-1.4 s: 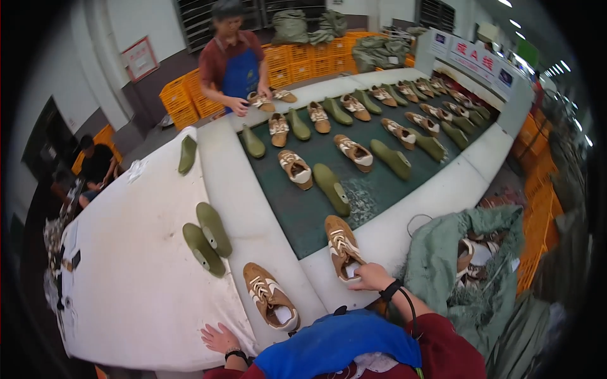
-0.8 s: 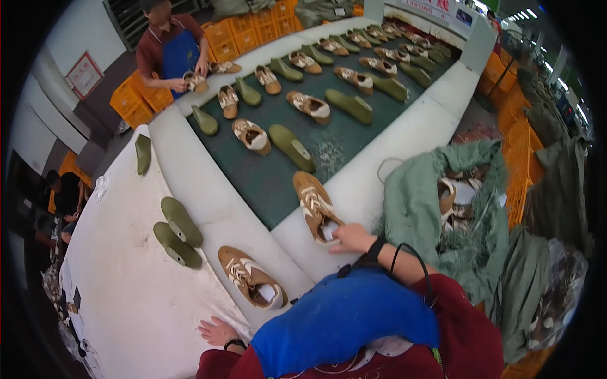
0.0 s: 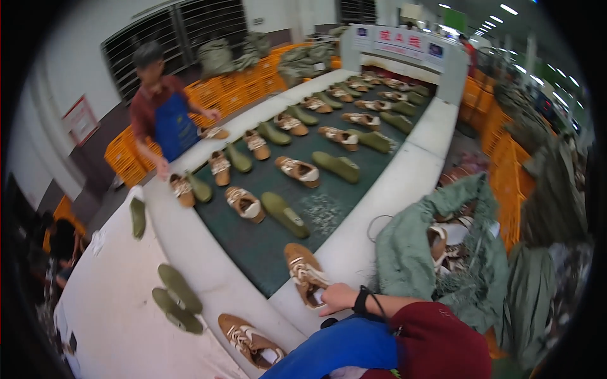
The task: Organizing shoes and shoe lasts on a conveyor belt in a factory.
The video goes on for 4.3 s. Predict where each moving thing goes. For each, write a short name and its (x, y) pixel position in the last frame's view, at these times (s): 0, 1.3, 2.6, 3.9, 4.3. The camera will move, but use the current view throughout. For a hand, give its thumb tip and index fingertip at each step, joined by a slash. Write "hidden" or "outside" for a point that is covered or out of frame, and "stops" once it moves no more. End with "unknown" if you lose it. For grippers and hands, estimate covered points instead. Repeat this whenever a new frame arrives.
tan sneaker with white stripes: (307, 276) (304, 275) (306, 276) (302, 283) (312, 295)
left hand: (218, 377)/outside (218, 364)/(206, 367) (216, 367)/(203, 370) (219, 372)/(206, 377) (228, 370)/(215, 375)
right hand: (324, 315)/(332, 303) (318, 316)/(325, 305) (317, 316)/(325, 306) (304, 300)/(293, 290) (192, 296)/(184, 284)

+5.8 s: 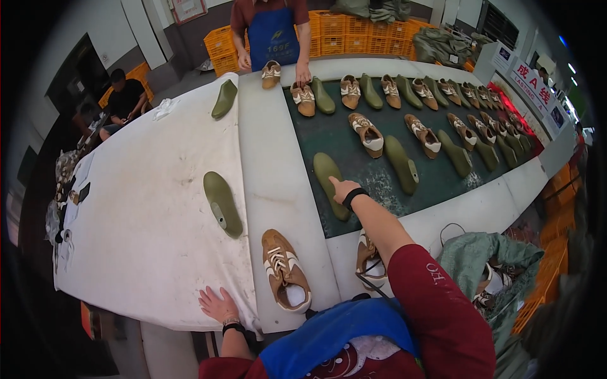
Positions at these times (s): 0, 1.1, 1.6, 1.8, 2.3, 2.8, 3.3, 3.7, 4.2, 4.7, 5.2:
tan sneaker with white stripes: (370, 260) (369, 244) (358, 189) (342, 166) (329, 146) (340, 142) stops
green shoe last: (331, 185) (373, 173) stops
green shoe last: (223, 204) (223, 204) (223, 204) (223, 204) (223, 204) (210, 210) (240, 187) (287, 211) (305, 224) (299, 233) (297, 246)
right hand: (337, 197)/(332, 179) (379, 253)/(378, 247) (406, 178)/(379, 183) (375, 159)/(357, 164) (328, 162)/(329, 150) (219, 224)/(214, 209) (257, 192)/(249, 183) (312, 229)/(304, 219) (333, 237)/(331, 232) (337, 253)/(336, 250) (334, 262)/(332, 258)

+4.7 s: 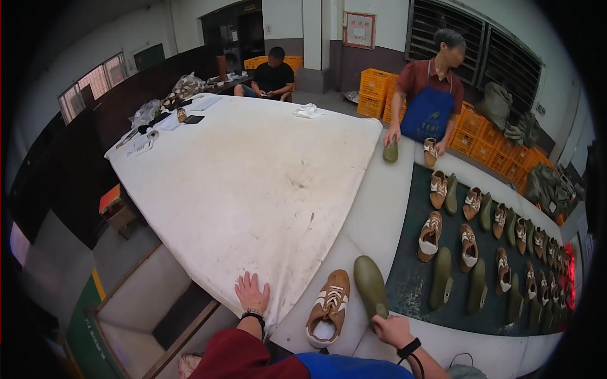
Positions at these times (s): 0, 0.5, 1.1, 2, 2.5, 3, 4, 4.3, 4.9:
tan sneaker with white stripes: (328, 308) (328, 308) (328, 308) (328, 308) (328, 308) (329, 302) (374, 298) (374, 298) (355, 293)
green shoe last: (372, 289) (364, 297) (404, 276) (408, 271) (412, 275) (414, 271) stops
left hand: (268, 286)/(255, 275) (267, 287)/(255, 275) (259, 285)/(248, 274) stops
right hand: (378, 321)/(380, 319) (370, 326)/(371, 323) (391, 297)/(392, 295) (392, 292)/(392, 291) (387, 288)/(389, 269) (335, 339)/(335, 331) (520, 333)/(516, 330) (403, 316)/(398, 300) (362, 325)/(366, 316)

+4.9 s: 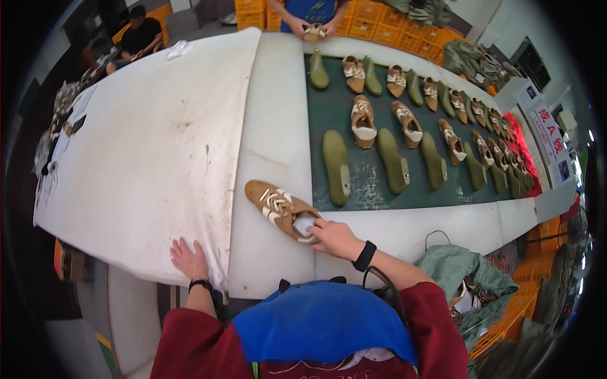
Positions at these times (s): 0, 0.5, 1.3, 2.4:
tan sneaker with white stripes: (284, 211) (304, 170) (325, 144) (314, 123)
right hand: (313, 242)/(311, 231) (357, 173)/(339, 180) (342, 157)/(341, 163) (317, 152)/(314, 136)

